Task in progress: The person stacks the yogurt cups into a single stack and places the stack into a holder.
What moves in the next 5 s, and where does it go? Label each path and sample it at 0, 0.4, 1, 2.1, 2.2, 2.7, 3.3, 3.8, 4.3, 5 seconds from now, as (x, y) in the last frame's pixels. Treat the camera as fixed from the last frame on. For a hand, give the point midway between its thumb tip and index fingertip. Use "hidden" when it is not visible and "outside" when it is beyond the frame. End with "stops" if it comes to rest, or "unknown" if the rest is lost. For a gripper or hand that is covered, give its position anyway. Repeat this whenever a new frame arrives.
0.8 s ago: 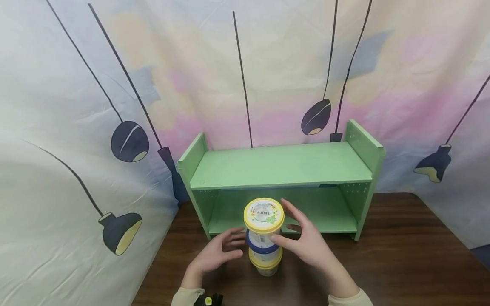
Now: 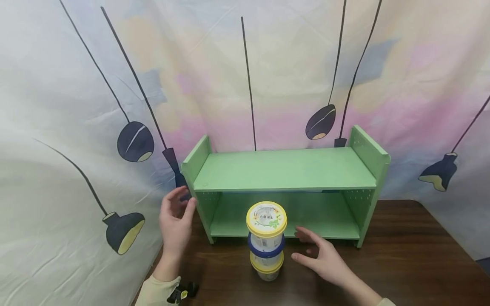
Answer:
stack of three yogurt cups: (266, 243) (266, 243) (266, 243) (266, 243) (266, 243) (266, 243) (267, 242) (269, 243) (272, 238) (276, 222)
left hand: (182, 195) (181, 182) stops
right hand: (287, 241) (287, 248) (278, 259) (262, 257) (262, 257) (262, 257) (262, 258) (264, 257) (266, 253) (268, 239)

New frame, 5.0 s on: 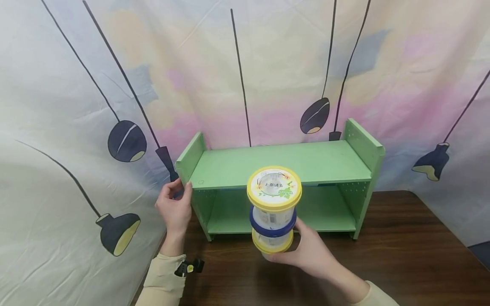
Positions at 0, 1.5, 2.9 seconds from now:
stack of three yogurt cups: (273, 218) (280, 160) (274, 130)
right hand: (266, 236) (272, 188) (267, 153)

